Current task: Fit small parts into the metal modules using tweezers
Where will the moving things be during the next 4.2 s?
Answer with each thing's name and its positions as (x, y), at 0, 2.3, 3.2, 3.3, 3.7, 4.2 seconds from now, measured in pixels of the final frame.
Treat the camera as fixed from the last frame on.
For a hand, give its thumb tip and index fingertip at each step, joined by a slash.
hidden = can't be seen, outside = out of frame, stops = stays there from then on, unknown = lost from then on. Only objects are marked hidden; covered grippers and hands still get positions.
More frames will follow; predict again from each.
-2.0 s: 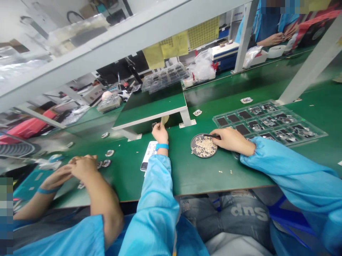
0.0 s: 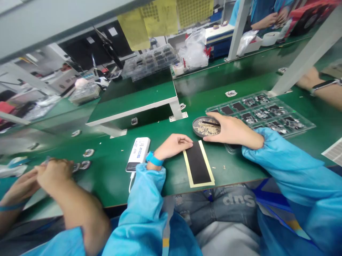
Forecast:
black tweezers: (211, 123) (209, 128) (207, 130) (207, 130) (208, 130) (210, 127)
round dish of small beige parts: (206, 127) (199, 127) stops
small white metal module: (182, 107) (164, 113) (190, 143) stops
left hand: (192, 145)/(192, 144) (169, 117)/(164, 114) (193, 147)/(193, 140) stops
right hand: (204, 139)/(206, 113) (202, 134)/(201, 133) (200, 136)/(201, 135) (200, 136)/(201, 134) (201, 136)/(200, 134) (203, 133)/(203, 131)

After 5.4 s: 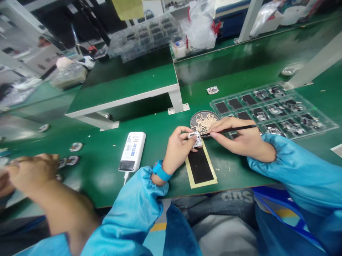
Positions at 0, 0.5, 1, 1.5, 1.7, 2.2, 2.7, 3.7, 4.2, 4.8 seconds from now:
right hand: (214, 138)/(212, 133) (213, 138)/(210, 134) (212, 138)/(210, 134) (212, 140)/(207, 136) (212, 140)/(207, 137) (213, 139)/(209, 135) (213, 140)/(210, 135) (212, 138)/(211, 130) (212, 135)/(211, 129) (213, 130)/(212, 127)

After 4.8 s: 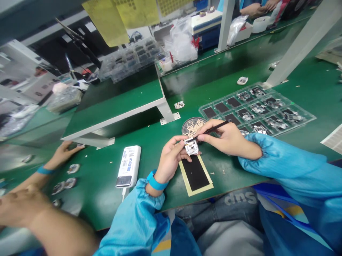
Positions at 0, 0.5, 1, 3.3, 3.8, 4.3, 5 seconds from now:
black tweezers: (209, 131) (207, 128) (219, 115) (211, 148) (209, 152) (208, 148) (206, 120)
small white metal module: (191, 146) (193, 146) (192, 145) hidden hidden (188, 162) (184, 145)
right hand: (199, 137)/(198, 135) (198, 133)/(200, 131) (214, 106)/(213, 119) (211, 144)/(204, 151) (209, 146)/(198, 154) (205, 145)/(197, 144) (193, 129)/(190, 126)

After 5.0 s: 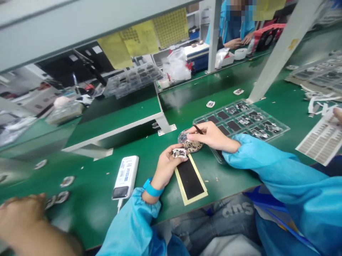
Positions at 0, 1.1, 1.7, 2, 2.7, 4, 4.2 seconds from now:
black tweezers: (198, 130) (195, 151) (193, 144) (193, 143) (195, 144) (193, 145) (192, 148)
small dark circuit board: (183, 138) (182, 155) (183, 151) stops
left hand: (187, 157)/(183, 145) (174, 147)/(181, 145) (187, 156)/(183, 142) (186, 155)/(183, 142) (186, 154)/(183, 142) (182, 151)/(184, 145) (182, 152)/(184, 146)
right hand: (187, 138)/(184, 136) (186, 158)/(189, 159) (186, 149)/(197, 157) (186, 148)/(197, 157) (186, 151)/(187, 142) (186, 149)/(184, 147) (187, 151)/(182, 148)

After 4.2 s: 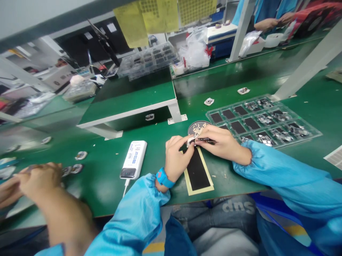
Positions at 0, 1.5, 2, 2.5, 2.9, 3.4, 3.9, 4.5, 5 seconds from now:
black tweezers: (205, 141) (209, 133) (207, 134) (210, 131) (211, 131) (221, 128) (214, 136) (213, 137) (211, 139)
small white metal module: (191, 141) (141, 118) stops
small white metal module: (150, 117) hidden (189, 148) (189, 148) (190, 147) (190, 146) (192, 146) stops
left hand: (192, 143)/(195, 138) (154, 123)/(147, 124) (194, 157)/(191, 143) (194, 157)/(192, 143) (195, 155)/(191, 141) (195, 141)/(191, 140) stops
right hand: (199, 143)/(193, 139) (203, 139)/(201, 138) (199, 141)/(200, 139) (199, 138)/(201, 137) (202, 136)/(204, 136) (208, 134)/(210, 132) (203, 141)/(201, 140) stops

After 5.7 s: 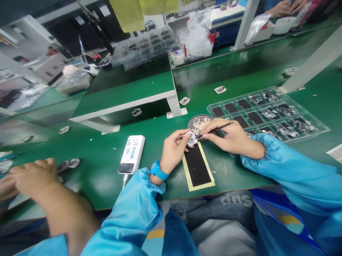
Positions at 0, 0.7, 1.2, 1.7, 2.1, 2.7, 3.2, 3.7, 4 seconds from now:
black tweezers: (215, 129) (273, 82) (264, 92) (250, 87) (217, 121) (206, 132) (207, 129) stops
small dark circuit board: hidden hidden (259, 97) (241, 99) (206, 130) (194, 138) stops
left hand: (192, 135)/(191, 130) (192, 137)/(187, 129) (195, 139)/(190, 128) (196, 137)/(193, 136) (198, 138)/(195, 137) (190, 142)/(194, 128) (196, 144)/(195, 126) (195, 140)/(194, 127) (198, 141)/(196, 129)
right hand: (205, 135)/(204, 134) (262, 91)/(266, 90) (256, 101)/(260, 93) (240, 99)/(247, 96) (209, 129)/(209, 130) (197, 138)/(206, 144) (198, 133)/(207, 143) (196, 135)/(205, 140) (196, 138)/(200, 130)

